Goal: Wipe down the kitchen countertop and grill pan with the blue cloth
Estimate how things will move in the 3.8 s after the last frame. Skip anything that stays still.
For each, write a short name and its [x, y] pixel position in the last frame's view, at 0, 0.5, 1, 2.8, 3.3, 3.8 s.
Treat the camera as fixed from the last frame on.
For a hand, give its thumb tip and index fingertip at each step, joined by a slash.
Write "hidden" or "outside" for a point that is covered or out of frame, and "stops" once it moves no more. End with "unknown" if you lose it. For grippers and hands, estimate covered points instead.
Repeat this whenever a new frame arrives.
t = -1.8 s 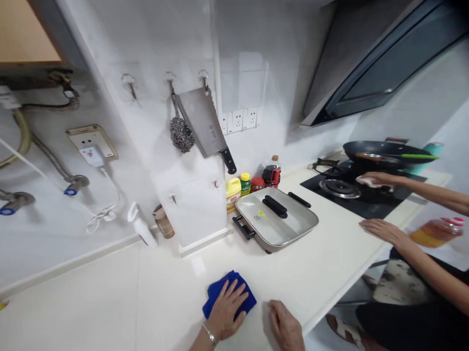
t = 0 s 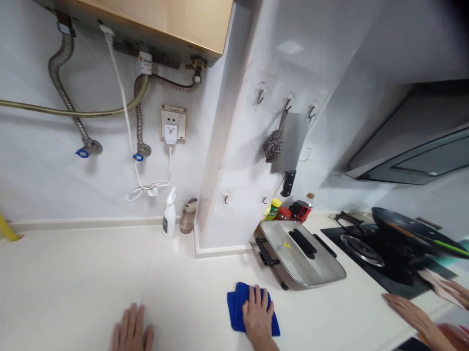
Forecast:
blue cloth: [252, 309] [241, 271] [236, 288] [240, 260] [214, 267] [207, 286]
right hand: [249, 303]/[250, 288] [239, 265]/[243, 256] [241, 279]/[246, 284] [247, 251]/[250, 248] [219, 254]/[218, 253] [211, 272]/[215, 264]

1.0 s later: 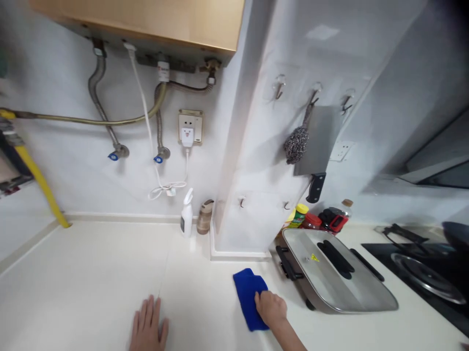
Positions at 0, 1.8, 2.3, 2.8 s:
blue cloth: [253, 297] [257, 268] [229, 272] [221, 291]
right hand: [259, 289]/[264, 295] [266, 259]/[269, 256] [234, 259]/[234, 258] [226, 277]/[230, 270]

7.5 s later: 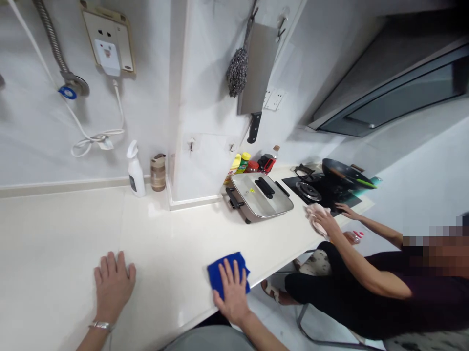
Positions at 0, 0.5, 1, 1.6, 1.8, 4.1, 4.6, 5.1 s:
blue cloth: [228, 276] [240, 274] [209, 289] [129, 333] [131, 331] [114, 208] [111, 214] [136, 248]
left hand: [132, 265]/[122, 252] [132, 266]/[123, 253] [131, 270]/[123, 256] [113, 278]/[119, 266] [112, 301]/[120, 281] [121, 194]/[116, 190] [121, 202]/[115, 195] [151, 238]/[149, 221]
right hand: [216, 292]/[220, 265] [232, 289]/[229, 266] [196, 311]/[197, 280] outside/[115, 326] [179, 296]/[171, 281] unknown

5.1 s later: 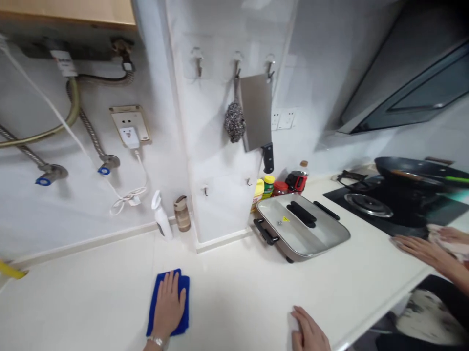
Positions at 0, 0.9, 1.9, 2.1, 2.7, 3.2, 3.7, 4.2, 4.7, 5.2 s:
blue cloth: [169, 303] [264, 324] [325, 309] [337, 302] [356, 272] [356, 272] [330, 309] [282, 319] [276, 311] [257, 268]
left hand: [183, 290]/[178, 272] [220, 314]/[221, 293] unknown
right hand: [298, 331]/[292, 314] [303, 332]/[293, 312] [315, 307]/[302, 287] [328, 296]/[316, 278] [341, 259]/[338, 249] [339, 258]/[339, 249] [313, 298]/[309, 280] [276, 334]/[260, 306] [264, 324]/[255, 296] [244, 263]/[245, 249]

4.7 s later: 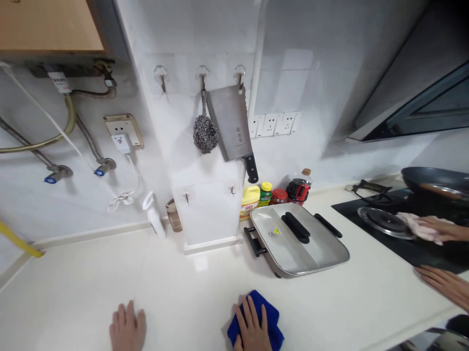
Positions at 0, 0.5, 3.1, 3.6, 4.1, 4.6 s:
blue cloth: [255, 324] [243, 276] [214, 210] [199, 243] [214, 280] [231, 289]
right hand: [238, 334]/[233, 305] [229, 270]/[233, 256] [201, 215]/[205, 211] [196, 253]/[189, 251] [217, 279]/[217, 273] [231, 269]/[227, 256]

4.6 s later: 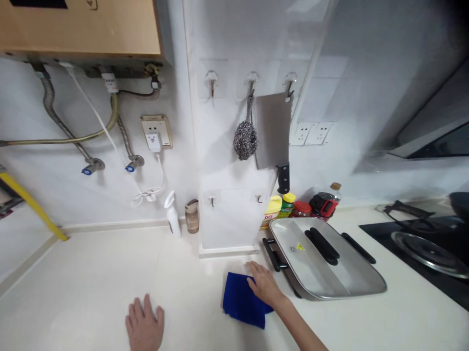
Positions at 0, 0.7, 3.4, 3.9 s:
blue cloth: [247, 299] [248, 273] [255, 269] [261, 287]
right hand: [248, 279]/[244, 264] [234, 288]/[234, 266] [244, 276]/[239, 264] [252, 295]/[247, 280]

